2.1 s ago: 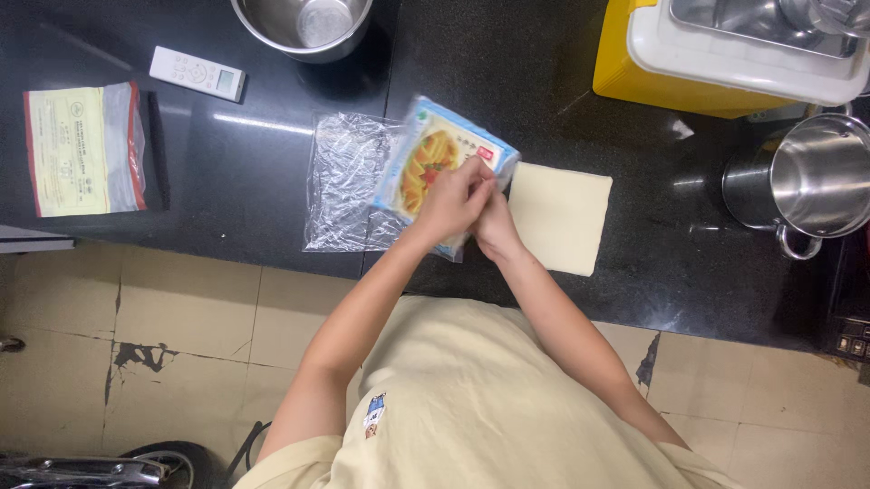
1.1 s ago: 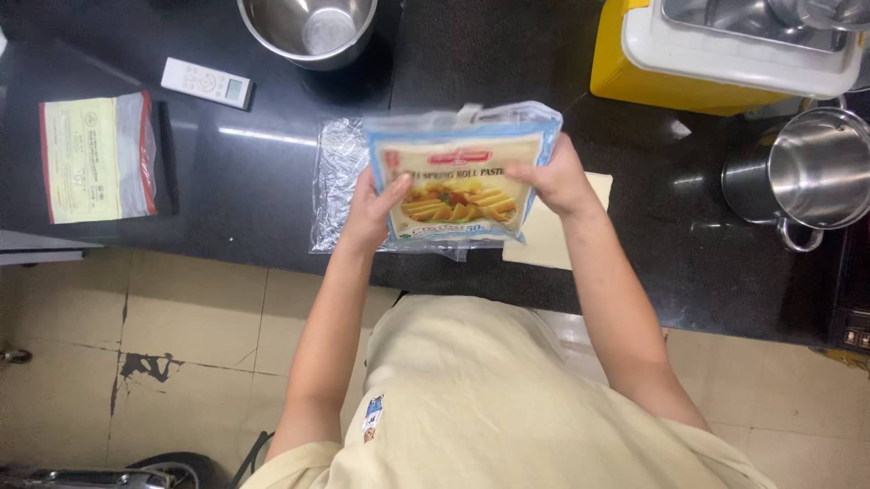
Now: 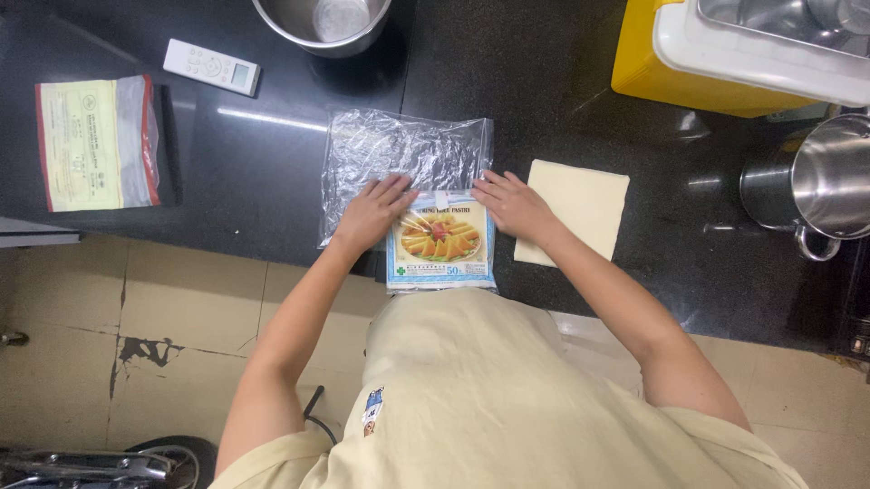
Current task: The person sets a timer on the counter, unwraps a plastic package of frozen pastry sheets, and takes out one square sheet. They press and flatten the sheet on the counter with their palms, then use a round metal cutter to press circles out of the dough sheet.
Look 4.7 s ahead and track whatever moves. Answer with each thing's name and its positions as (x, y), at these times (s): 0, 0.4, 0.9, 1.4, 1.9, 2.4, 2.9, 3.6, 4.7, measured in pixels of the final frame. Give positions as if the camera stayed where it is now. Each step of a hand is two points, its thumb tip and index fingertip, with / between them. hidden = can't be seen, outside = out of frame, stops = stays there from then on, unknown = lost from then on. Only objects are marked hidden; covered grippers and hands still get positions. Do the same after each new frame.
blue spring roll pastry package: (440, 238) (442, 223) (441, 230) (442, 236) (441, 237) (442, 237) (458, 245) (581, 206) (569, 181)
clear plastic zip bag: (401, 160) (401, 160) (401, 160) (401, 160) (401, 160) (401, 160) (401, 160) (427, 177) (445, 186)
left hand: (399, 209)/(415, 185) (440, 252)/(431, 211) (425, 205)/(425, 170) (427, 202)/(426, 187) (404, 208)/(419, 196) (423, 207)/(414, 199) (443, 224)/(445, 213) (479, 192)/(474, 192) (468, 186)/(467, 190)
right hand: (488, 205)/(474, 189) (444, 262)/(442, 217) (451, 198)/(454, 169) (461, 204)/(467, 185) (491, 202)/(485, 199) (460, 205)/(476, 195) (462, 234)/(464, 227) (596, 221)/(592, 209) (576, 204)/(571, 197)

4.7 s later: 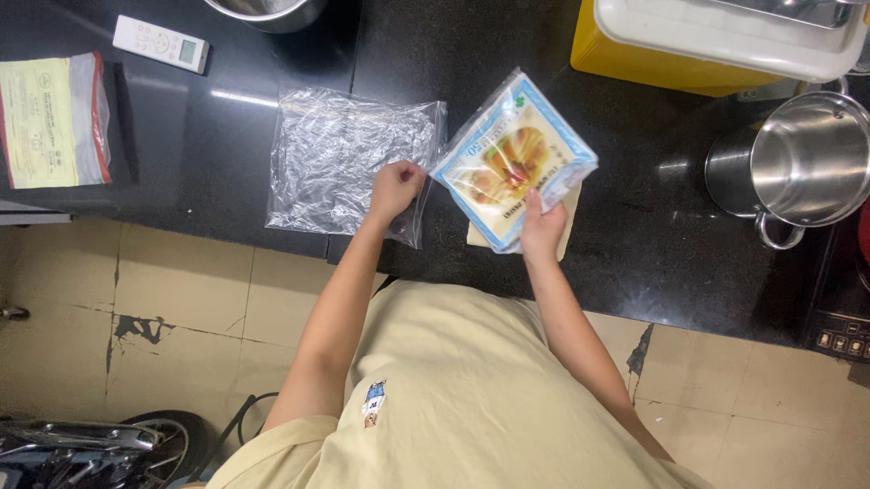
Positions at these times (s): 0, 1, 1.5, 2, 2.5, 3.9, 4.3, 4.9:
blue spring roll pastry package: (514, 163) (378, 165) (306, 146) (251, 109) (195, 146) (208, 147) stops
clear plastic zip bag: (353, 163) (350, 155) (289, 148) (268, 128) (220, 140) (235, 148) stops
square stack of pale pastry sheets: (565, 217) (565, 217) (565, 217) (565, 217) (565, 217) (493, 222) (494, 207) (545, 223)
left hand: (424, 168)/(424, 172) (446, 206)/(443, 202) (387, 205)/(383, 203) (311, 189)/(304, 180) (366, 227)/(363, 211) (412, 179)/(464, 186) (434, 225)/(462, 202) (500, 229)/(502, 211)
right hand: (531, 188)/(528, 181) (395, 173)/(380, 170) (319, 157)/(315, 156) (268, 122)/(263, 114) (258, 165)/(213, 165) (526, 262)/(520, 259) (558, 226)/(541, 206) (580, 235)/(582, 207)

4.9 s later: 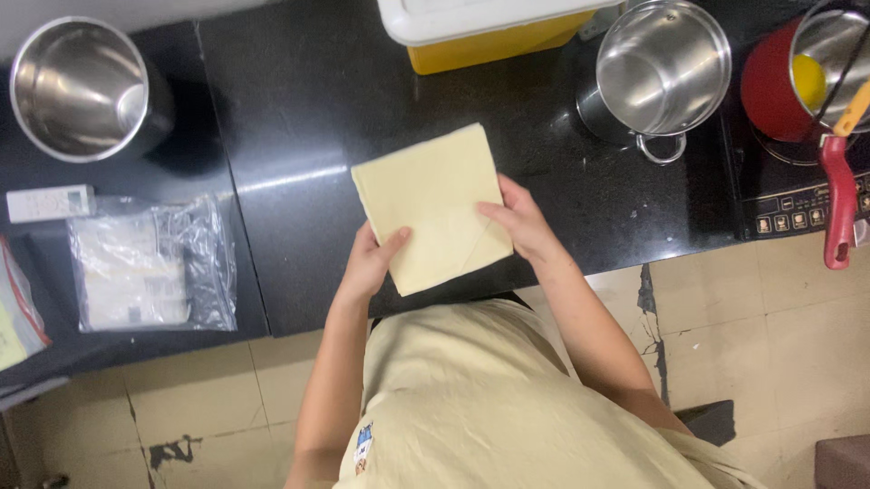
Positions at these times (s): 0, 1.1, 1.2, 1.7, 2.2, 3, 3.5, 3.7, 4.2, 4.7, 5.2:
square stack of pale pastry sheets: (432, 208) (351, 194) (335, 203) (267, 333) outside outside outside outside outside outside outside
clear spray bottle with red label: hidden hidden hidden hidden hidden hidden hidden hidden (49, 357) (129, 440) (449, 409)
left hand: (407, 229)/(406, 211) (315, 217)/(337, 193) (295, 229)/(315, 199) (284, 349)/(275, 322) outside outside outside outside outside outside outside
right hand: (477, 205)/(470, 179) (454, 215)/(453, 218) (443, 224)/(444, 225) (285, 311)/(261, 285) (198, 453)/(204, 452) (97, 385)/(98, 393) outside outside (21, 378)/outside (64, 459)/(66, 432) (467, 407)/(456, 375)

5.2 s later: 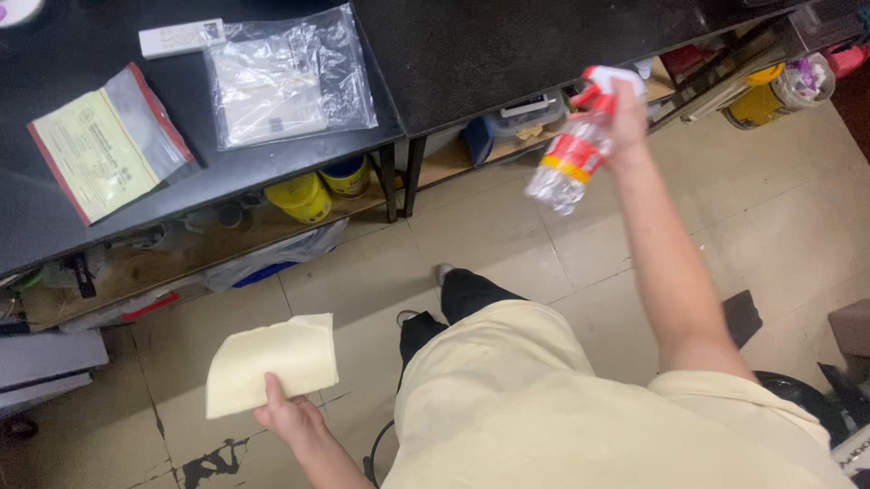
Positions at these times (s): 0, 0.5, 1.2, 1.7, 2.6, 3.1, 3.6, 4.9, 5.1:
square stack of pale pastry sheets: (273, 364) (279, 360) (277, 371) (276, 393) (368, 198) (378, 149) (388, 97) (312, 202) (322, 178)
clear spray bottle with red label: (576, 149) (633, 112) (557, 95) (516, 78) outside outside stops
white paper towel: hidden hidden hidden hidden hidden hidden outside (389, 78) (524, 17)
left hand: (269, 375)/(258, 362) (275, 366)/(265, 358) (273, 382)/(263, 373) (271, 401)/(261, 395) (340, 194)/(324, 196) unknown
right hand: (616, 75)/(593, 75) (637, 37)/(636, 38) (546, 32)/(545, 32) (502, 15)/(507, 2) outside outside outside (407, 75)/(397, 48) (528, 41)/(533, 17)

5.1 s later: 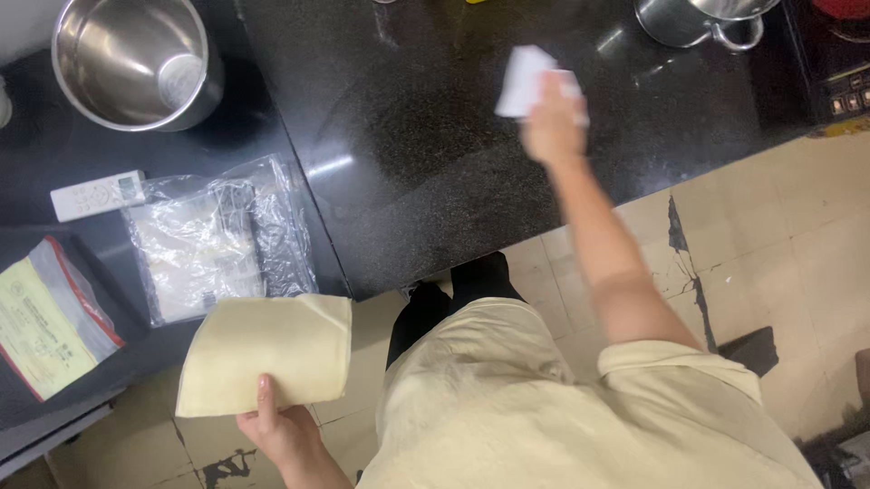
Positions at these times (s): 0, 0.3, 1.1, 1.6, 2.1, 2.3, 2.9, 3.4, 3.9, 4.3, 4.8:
square stack of pale pastry sheets: (266, 355) (275, 352) (315, 292) (351, 233) (376, 211) (364, 217) (332, 254) (298, 323) (294, 326) (298, 344) (310, 302)
white paper towel: (533, 84) (581, 134) (625, 156) (752, 106) (596, 150) (581, 148) (568, 130) (517, 45) (483, 82) (529, 123) (383, 247)
left hand: (265, 380)/(249, 364) (273, 373)/(257, 353) (314, 315)/(302, 294) (353, 247)/(340, 228) (378, 221)/(367, 203) (366, 230)/(357, 213) (331, 268)/(320, 253) (299, 341)/(283, 327) (295, 343)/(280, 329) (298, 362)/(282, 345) (311, 320)/(296, 302)
right hand: (535, 118)/(545, 85) (568, 152)/(581, 131) (620, 180)/(628, 146) (785, 106)/(751, 80) (652, 153)/(659, 126) (633, 160)/(650, 134) (586, 130)/(589, 122) (461, 87)/(487, 47) (460, 132)/(466, 94) (484, 146)/(512, 116) (435, 262)/(422, 229)

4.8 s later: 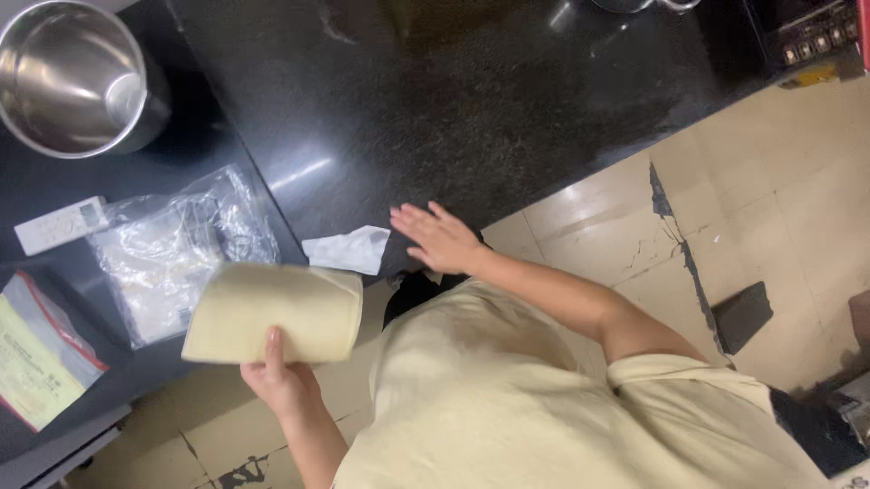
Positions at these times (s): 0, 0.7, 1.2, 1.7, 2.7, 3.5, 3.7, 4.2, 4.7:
square stack of pale pastry sheets: (275, 314) (306, 264) (391, 172) (458, 134) (415, 128) stops
white paper towel: (348, 250) (446, 206) (699, 90) (680, 83) stops
left hand: (274, 333)/(258, 316) (307, 278)/(289, 262) (390, 184)/(381, 173) (431, 150)/(425, 137) (468, 150)/(427, 112) (448, 185)/(441, 159) (472, 189)/(459, 150) (494, 178)/(487, 147) (451, 127)/(441, 109)
right hand: (402, 260)/(385, 228) (455, 253)/(433, 217) (653, 116)/(680, 79) (490, 109)/(468, 103) (478, 131)/(481, 124) (492, 159)/(484, 152) (497, 159)/(488, 150) unknown

